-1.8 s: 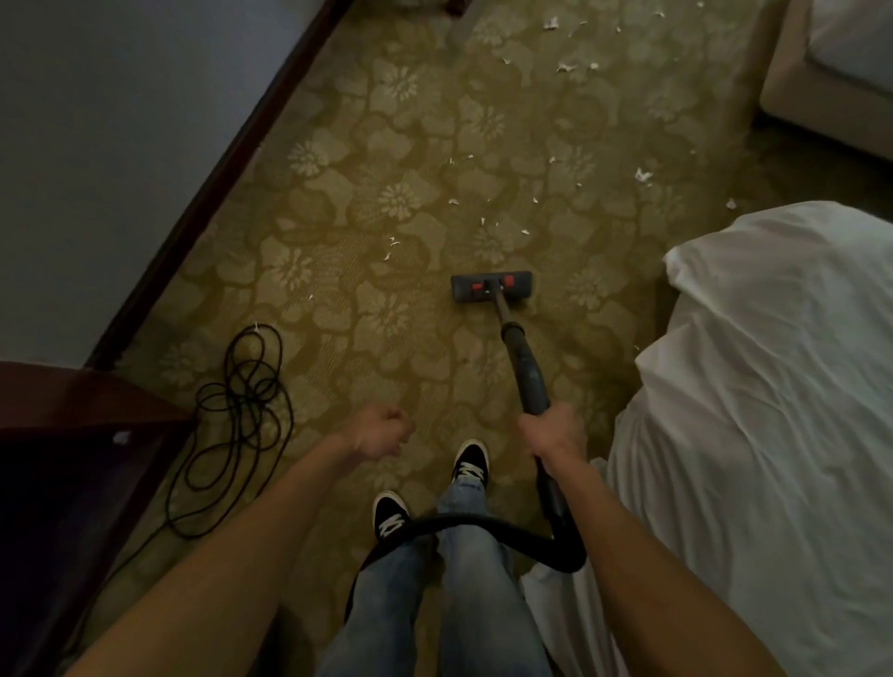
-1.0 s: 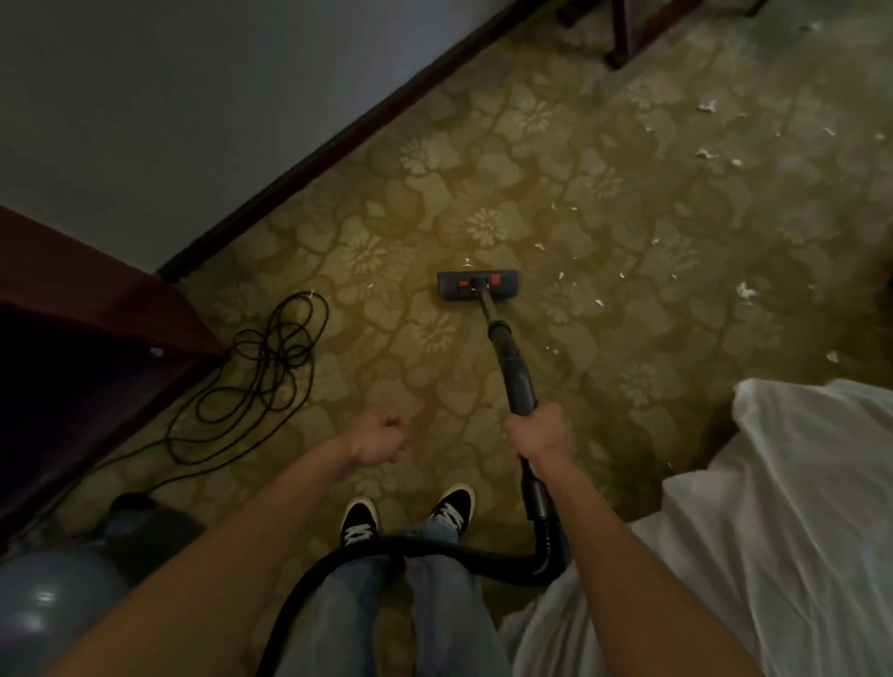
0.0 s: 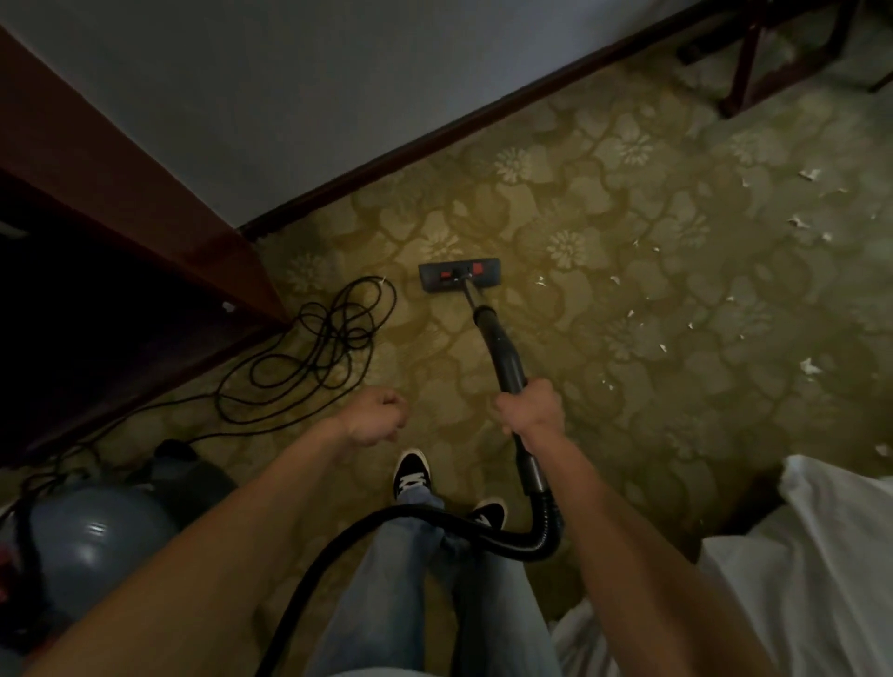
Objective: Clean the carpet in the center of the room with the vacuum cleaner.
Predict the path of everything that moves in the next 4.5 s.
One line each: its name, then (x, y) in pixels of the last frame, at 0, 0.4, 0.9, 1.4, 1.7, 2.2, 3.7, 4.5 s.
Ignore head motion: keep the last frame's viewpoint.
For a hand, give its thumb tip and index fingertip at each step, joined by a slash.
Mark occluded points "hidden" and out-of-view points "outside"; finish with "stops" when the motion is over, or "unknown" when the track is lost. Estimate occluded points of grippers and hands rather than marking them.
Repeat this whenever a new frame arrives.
vacuum wand with floor head and hose: (500, 345) (582, 337) (629, 385) (652, 476) (655, 486) (622, 392) (675, 463) (778, 388)
left hand: (406, 406)/(408, 417) (463, 397)/(461, 408) (535, 414)/(530, 426) (559, 456)/(549, 465) (546, 461)/(541, 468) (548, 424)/(540, 429) (571, 410)/(565, 415) (696, 371)/(688, 380)
right hand: (501, 401)/(509, 399) (570, 384)/(580, 388) (609, 438)/(616, 445) (620, 534)/(624, 535) (619, 542)/(621, 547) (606, 449)/(612, 450) (636, 509)/(642, 511) (746, 431)/(744, 438)

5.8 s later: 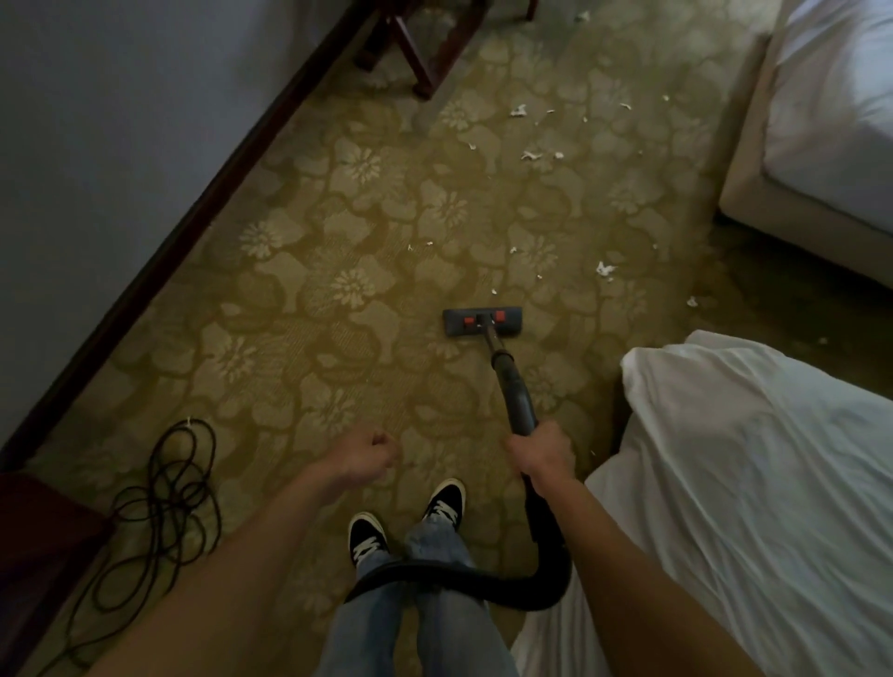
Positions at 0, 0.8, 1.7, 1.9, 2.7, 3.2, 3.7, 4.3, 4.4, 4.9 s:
vacuum wand with floor head and hose: (513, 388) (466, 445) (502, 374) (502, 389) (454, 286) (421, 232) (425, 262) (432, 263) (448, 261) (506, 310)
left hand: (395, 446)/(395, 460) (362, 484)/(360, 500) (423, 405)/(422, 415) (439, 412)/(441, 425) (401, 345)/(402, 358) (375, 284)/(377, 296) (394, 297)/(396, 306) (392, 287)/(392, 295) (396, 286)/(396, 295) (437, 298)/(433, 310)
right hand: (510, 441)/(525, 438) (453, 510)/(474, 500) (497, 431)/(513, 428) (496, 451)/(513, 447) (451, 336)/(462, 336) (420, 273)/(434, 272) (422, 312)/(435, 311) (429, 314)/(442, 314) (443, 311)/(455, 311) (488, 363)/(497, 365)

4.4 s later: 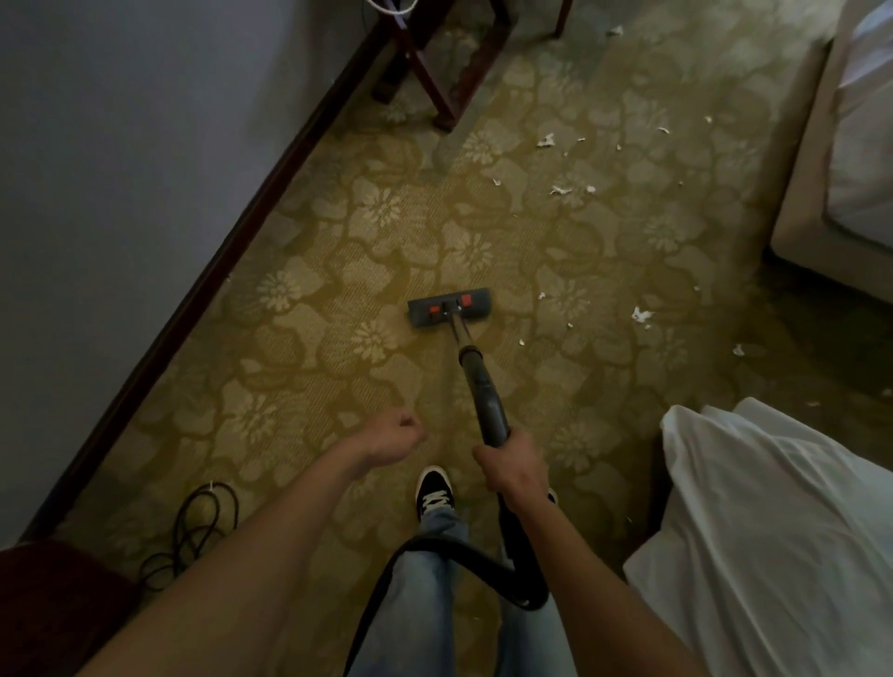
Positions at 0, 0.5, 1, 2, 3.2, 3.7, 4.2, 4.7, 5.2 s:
vacuum wand with floor head and hose: (481, 387) (548, 442) (541, 447) (591, 352) (606, 411) (588, 457) (599, 480) (627, 483) (673, 527)
left hand: (425, 430)/(425, 441) (471, 442)/(467, 457) (475, 442)/(474, 451) (467, 421)/(461, 431) (482, 428)/(475, 441) (489, 422)/(486, 433) (515, 438)/(508, 448) (550, 454)/(542, 464) (602, 476)/(589, 484)
right hand: (477, 452)/(490, 443) (529, 513)/(538, 509) (515, 517)/(525, 513) (570, 400)/(587, 400) (582, 462)/(596, 467) (559, 515)/(564, 517) (561, 535)/(564, 535) (587, 536)/(590, 534) (619, 572)/(626, 580)

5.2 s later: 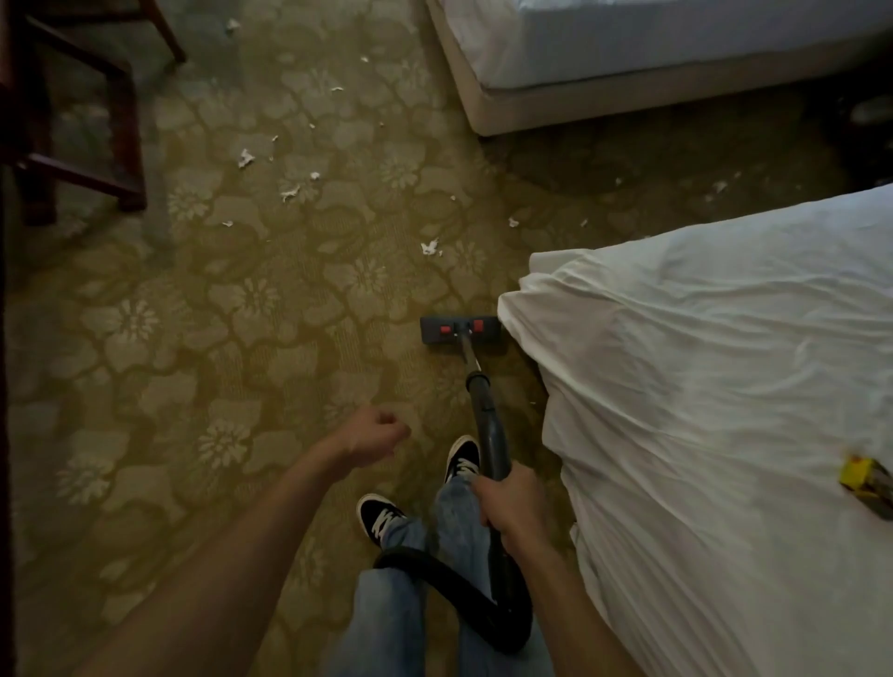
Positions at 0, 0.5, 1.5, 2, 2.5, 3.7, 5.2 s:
vacuum wand with floor head and hose: (487, 413) (469, 319) (462, 258) (435, 230) (458, 215) (565, 180) (461, 198)
left hand: (404, 425)/(404, 437) (404, 375)/(404, 387) (419, 260)/(416, 277) (389, 209)/(389, 224) (404, 184)/(401, 199) (467, 204)/(462, 218) (380, 227)/(377, 239)
right hand: (472, 481)/(483, 481) (467, 379)/(475, 372) (449, 305)/(461, 306) (409, 279)/(418, 282) (439, 254)/(452, 259) (545, 210)/(552, 220) (445, 236)/(456, 238)

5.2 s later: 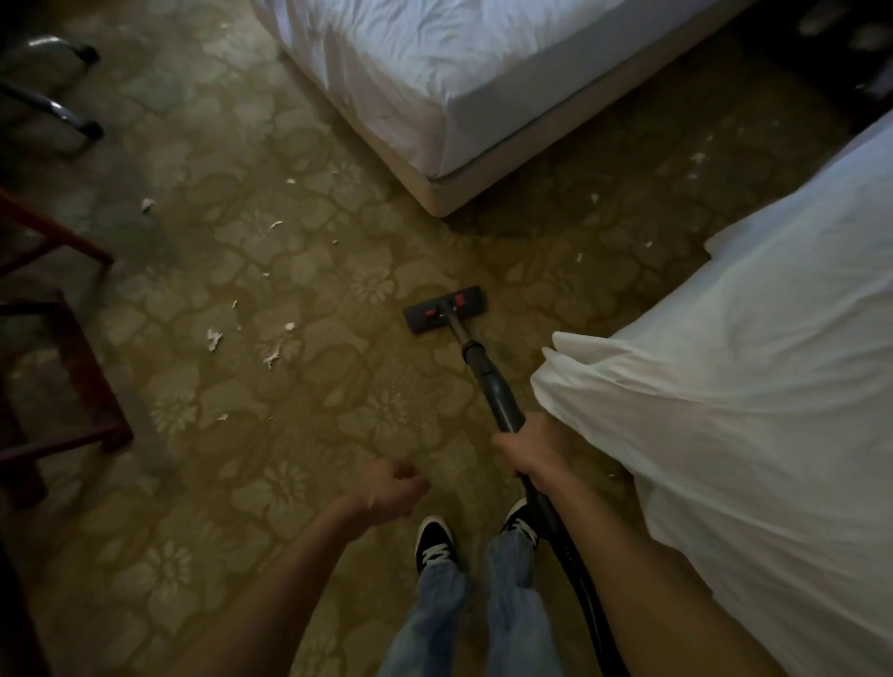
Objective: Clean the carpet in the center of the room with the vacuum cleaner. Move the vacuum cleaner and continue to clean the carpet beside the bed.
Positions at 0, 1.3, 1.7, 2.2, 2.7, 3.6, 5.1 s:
vacuum wand with floor head and hose: (491, 382) outside outside outside outside outside outside
left hand: (422, 478)/(423, 489) outside outside outside outside outside outside
right hand: (494, 442)/(505, 433) outside outside outside outside outside outside

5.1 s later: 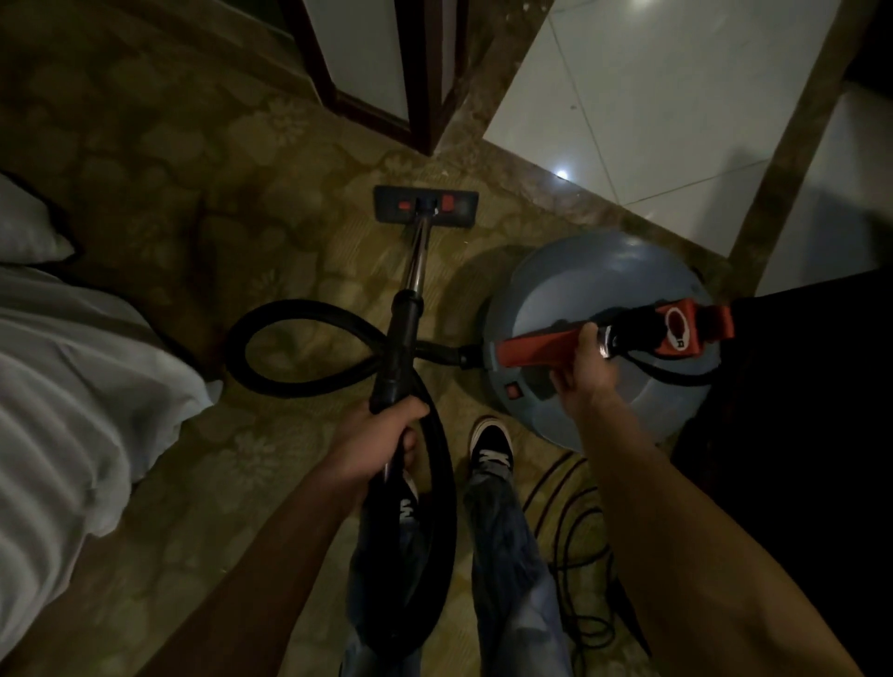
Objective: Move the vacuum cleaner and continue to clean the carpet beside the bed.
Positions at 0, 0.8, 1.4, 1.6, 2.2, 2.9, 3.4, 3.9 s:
vacuum wand with floor head and hose: (399, 346) (274, 600) outside outside outside outside outside outside
blue-grey vacuum canister with red handle: (600, 342) (534, 450) (467, 609) (444, 659) outside outside outside outside
left hand: (424, 409)/(413, 423) outside outside outside outside outside outside outside
right hand: (583, 328)/(573, 339) (503, 514)/(500, 542) outside outside outside outside outside outside

